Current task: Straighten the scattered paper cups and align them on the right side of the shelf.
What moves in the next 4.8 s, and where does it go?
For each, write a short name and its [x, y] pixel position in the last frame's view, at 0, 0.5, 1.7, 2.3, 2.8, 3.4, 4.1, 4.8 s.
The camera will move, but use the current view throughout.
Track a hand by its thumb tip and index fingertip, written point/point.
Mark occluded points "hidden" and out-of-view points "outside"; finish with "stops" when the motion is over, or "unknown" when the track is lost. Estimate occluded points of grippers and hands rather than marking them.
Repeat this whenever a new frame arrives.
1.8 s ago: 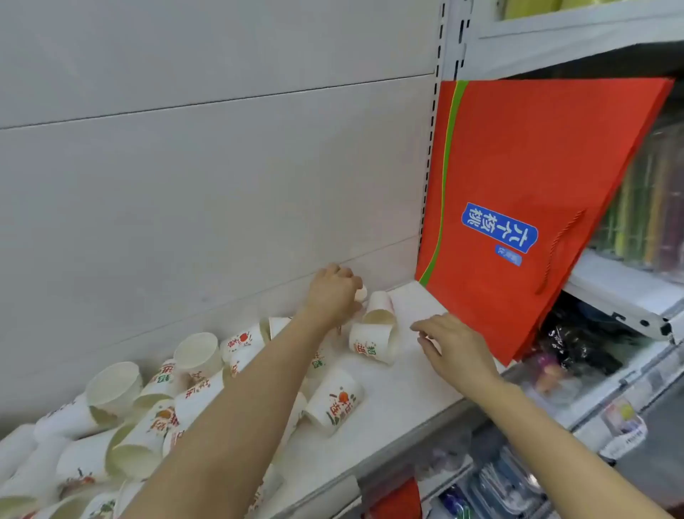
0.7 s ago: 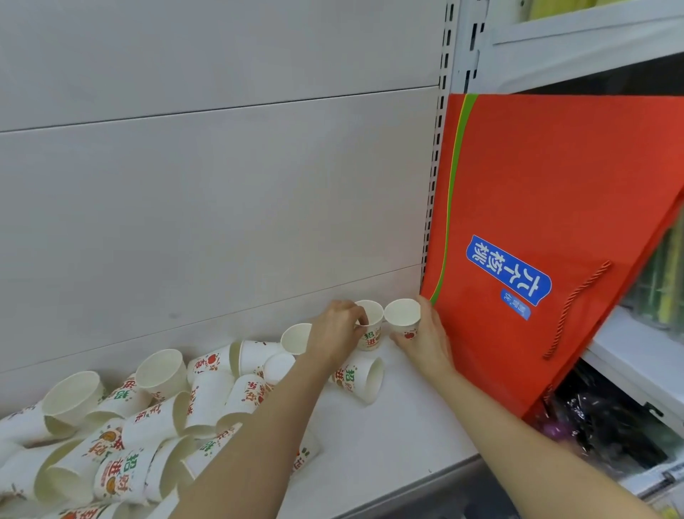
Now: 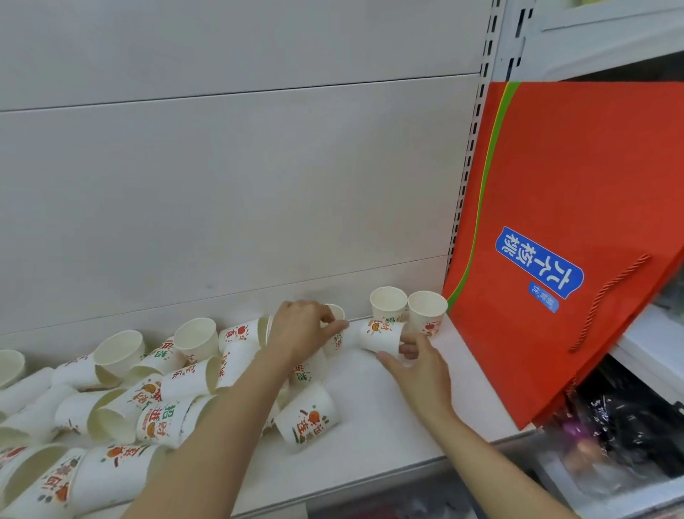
white printed paper cup: [383, 337] [415, 337] [438, 333] stops
white printed paper cup: [332, 326] [359, 332] [393, 337] stops
white printed paper cup: [307, 417] [307, 417] [308, 420] [391, 381] [417, 358] [418, 369] stops
white printed paper cup: [283, 331] [283, 331] [317, 316] [344, 296] [357, 324] [350, 317] stops
white printed paper cup: hidden hidden hidden [285, 330] [285, 330] [305, 328] [312, 322] [314, 320]
white printed paper cup: hidden hidden hidden hidden [273, 370] [280, 381] [313, 354] [338, 345]
white printed paper cup: hidden hidden hidden hidden hidden [225, 336] [225, 336] [258, 336]
left hand: [345, 315]/[334, 312] [357, 331]/[353, 328] [323, 319]/[297, 302] [357, 298]/[352, 295] [365, 342]/[344, 299] [299, 339]/[302, 304] [316, 328]/[313, 291] [274, 352]/[254, 323]
right hand: [378, 354]/[399, 340] [425, 343]/[418, 334] [304, 416]/[319, 377] [389, 382]/[390, 380] [407, 371]/[411, 358] [308, 398]/[283, 362] [298, 403]/[294, 364] [320, 351]/[342, 327]

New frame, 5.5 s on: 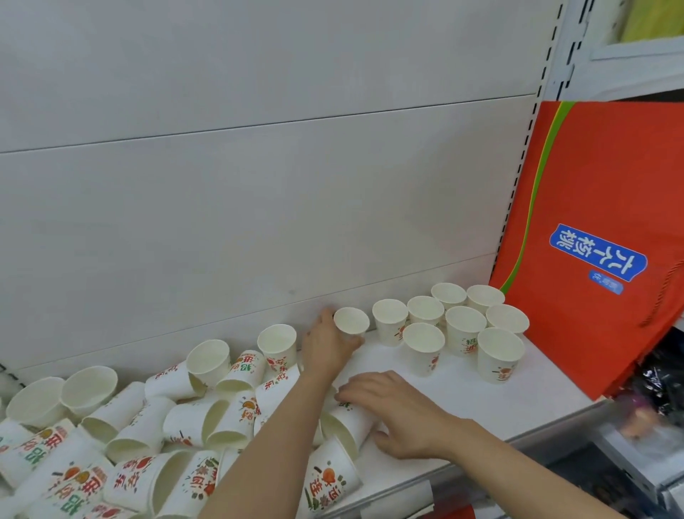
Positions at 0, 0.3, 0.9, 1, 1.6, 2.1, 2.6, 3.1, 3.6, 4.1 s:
white printed paper cup: [348, 425] [364, 408] [371, 355] [374, 348] stops
white printed paper cup: [278, 346] [278, 346] [273, 339] [275, 339] [285, 342] [359, 343] [432, 391] stops
white printed paper cup: hidden [322, 370] [322, 370] [322, 370] [318, 370] [420, 350] [475, 379] stops
white printed paper cup: hidden hidden hidden hidden [284, 392] [284, 392] [284, 392] [282, 389] [298, 347] [299, 347]
white printed paper cup: hidden hidden [290, 431] [290, 431] [290, 431] [290, 431] [290, 431] [290, 431] [280, 432] [297, 379]
white printed paper cup: hidden hidden hidden hidden [315, 425] [315, 425] [315, 425] [315, 425] [313, 425] [318, 370]
left hand: [363, 335]/[338, 315] [345, 335]/[323, 306] [322, 348]/[322, 327] [309, 333]/[310, 315] [281, 344]/[282, 341] [365, 348]/[362, 345] [442, 400]/[436, 382] [282, 383]/[291, 344] [309, 359]/[287, 323] [306, 395]/[298, 338]
right hand: [375, 426]/[338, 392] [367, 425]/[355, 383] [362, 369]/[384, 323] [359, 358]/[372, 316] [310, 347]/[313, 342] [417, 350]/[421, 345] [473, 397]/[476, 387] [362, 402]/[363, 394] [305, 408]/[314, 412] [317, 378]/[321, 386]

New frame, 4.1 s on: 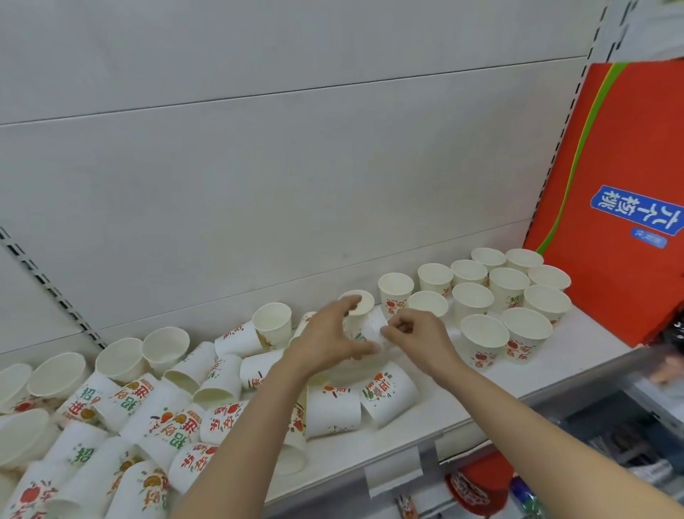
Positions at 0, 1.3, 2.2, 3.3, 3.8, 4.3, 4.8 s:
white printed paper cup: [369, 330] [392, 334] [396, 321] stops
white printed paper cup: [382, 324] [438, 331] stops
white printed paper cup: [388, 393] [388, 393] [416, 363] [417, 358] stops
white printed paper cup: [306, 324] [306, 324] [332, 321] [320, 317] stops
white printed paper cup: hidden hidden [338, 372] [328, 342] [343, 346] [359, 332] [354, 320]
white printed paper cup: [332, 410] [332, 410] [332, 410] [316, 408] [416, 409] [508, 365] [505, 354]
left hand: [377, 344]/[361, 296] [372, 338]/[357, 306] [311, 312]/[309, 320] [307, 349]/[312, 359] [346, 330]/[332, 325] [396, 366]/[358, 319] [337, 354]/[319, 321]
right hand: [383, 329]/[389, 336] [435, 342]/[432, 329] [411, 370]/[408, 360] [324, 437]/[322, 394] [405, 425]/[428, 359] [496, 376]/[530, 337] [463, 378]/[476, 341]

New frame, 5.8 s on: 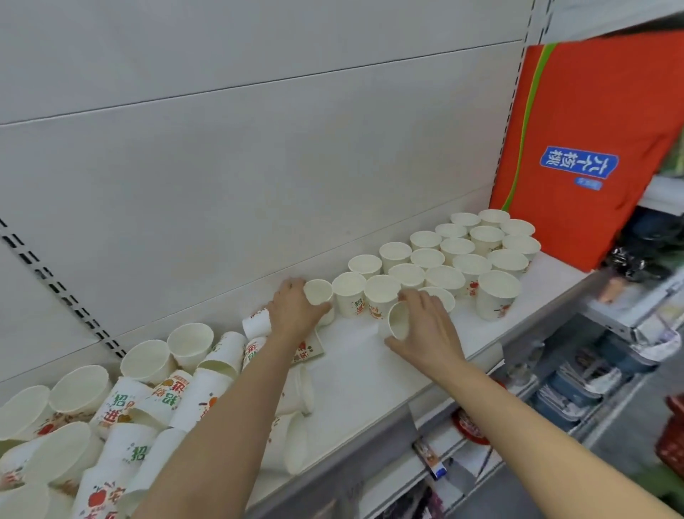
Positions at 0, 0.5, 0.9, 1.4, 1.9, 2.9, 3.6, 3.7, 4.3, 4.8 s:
white printed paper cup: [318, 299] [276, 310] [272, 315] [271, 309] [276, 314] [277, 307] stops
white printed paper cup: [307, 348] [307, 348] [307, 348] [297, 339] [324, 324] [332, 321] stops
white printed paper cup: hidden hidden [259, 361] [259, 361] [259, 361] [270, 343] stops
white printed paper cup: hidden [282, 392] [282, 392] [282, 392] [282, 392] [288, 381] [367, 308] [380, 317] [377, 358] [379, 360]
white printed paper cup: hidden [273, 442] [273, 442] [273, 442] [273, 442] [273, 442] [317, 348] [327, 348] [331, 363] [331, 363]
white printed paper cup: hidden hidden hidden hidden hidden hidden [253, 436] [253, 436] [274, 413] [291, 396]
left hand: [331, 301]/[308, 288] [295, 313]/[277, 292] [268, 320]/[267, 292] [266, 309]/[266, 306] [264, 318]/[265, 309] [263, 330]/[250, 309] [341, 349]/[300, 319] [348, 356]/[308, 325] [306, 405]/[281, 349] [309, 423]/[285, 378]
right hand: [387, 337]/[398, 294] [371, 352]/[381, 307] [318, 334]/[325, 316] [307, 325]/[316, 317] [326, 328]/[327, 329] [304, 372]/[305, 378] [383, 286]/[380, 289] [392, 304]/[391, 304] [377, 366]/[379, 364] [295, 419]/[299, 375]

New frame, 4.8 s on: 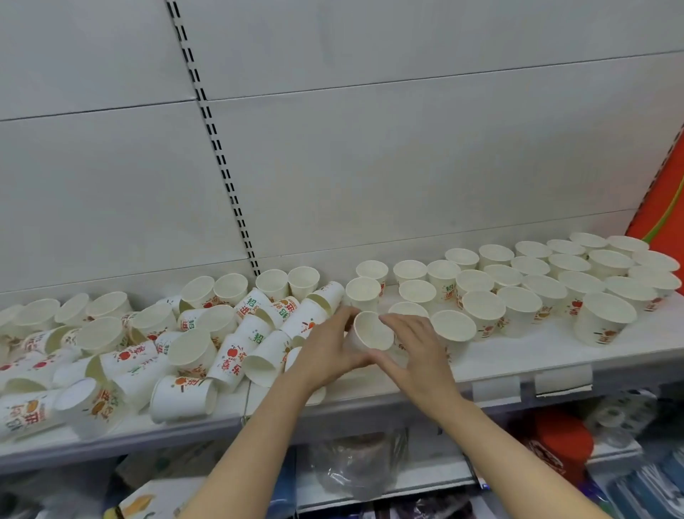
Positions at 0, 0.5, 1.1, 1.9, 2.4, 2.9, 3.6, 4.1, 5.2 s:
white printed paper cup: [370, 333] [365, 320] [452, 335] stops
white printed paper cup: [327, 297] [322, 296] [316, 279] stops
white printed paper cup: hidden hidden [329, 302] [336, 293] [336, 290] stops
white printed paper cup: [305, 320] [305, 320] [305, 320] [300, 315] [326, 286] [460, 340] [497, 332] stops
white printed paper cup: hidden hidden hidden [310, 299] [308, 271] [347, 329] [379, 344] stops
white printed paper cup: hidden [318, 340] [318, 340] [318, 340] [318, 340] [322, 336] [326, 331] [322, 324] [285, 305]
left hand: [380, 357]/[368, 319] [307, 305]/[311, 284] [309, 291]/[311, 279] [300, 290]/[305, 289] [306, 292]/[304, 287] [343, 327]/[340, 329] [333, 332]/[316, 309] [313, 335]/[322, 297] [284, 314]/[292, 282]
right hand: [371, 346]/[381, 318] [360, 337]/[365, 335] [346, 316]/[330, 303] [348, 295]/[346, 292] [303, 309]/[318, 248] [436, 340]/[471, 304] [476, 336]/[507, 308] [314, 396]/[313, 361] [305, 331]/[318, 317]

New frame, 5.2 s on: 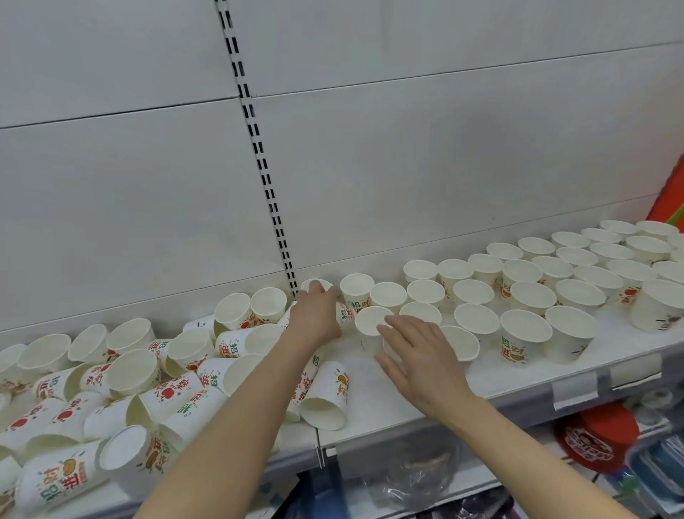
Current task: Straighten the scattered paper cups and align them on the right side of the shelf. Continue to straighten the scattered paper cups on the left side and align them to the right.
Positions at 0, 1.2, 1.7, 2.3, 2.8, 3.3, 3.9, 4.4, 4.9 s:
white printed paper cup: [327, 395] [352, 357] [362, 343] [362, 343] [362, 343] [362, 343] [362, 343] hidden hidden
white printed paper cup: [303, 385] [296, 376] [296, 357] [309, 354] [367, 373] [374, 367] stops
white printed paper cup: hidden hidden hidden [276, 318] [307, 347] stops
white printed paper cup: hidden [251, 428] [251, 428] [251, 428] [267, 420] [281, 413] [328, 385] [335, 389] [341, 393]
white printed paper cup: hidden hidden hidden hidden [252, 369] [252, 369] [255, 378] [284, 392] [284, 392]
left hand: [335, 328]/[337, 293] [317, 331]/[316, 324] [299, 343]/[293, 341] [270, 333]/[266, 338] [318, 394]/[308, 366] [263, 419]/[260, 404] [274, 400]/[264, 373] [259, 340]/[258, 335] [307, 316]/[306, 293]
right hand: [380, 348]/[384, 330] [337, 376]/[367, 328] [297, 384]/[314, 343] [299, 373]/[325, 314] [354, 396]/[381, 340] [337, 432]/[342, 384] [322, 414]/[327, 380] [289, 366]/[304, 363] [321, 291]/[326, 291]

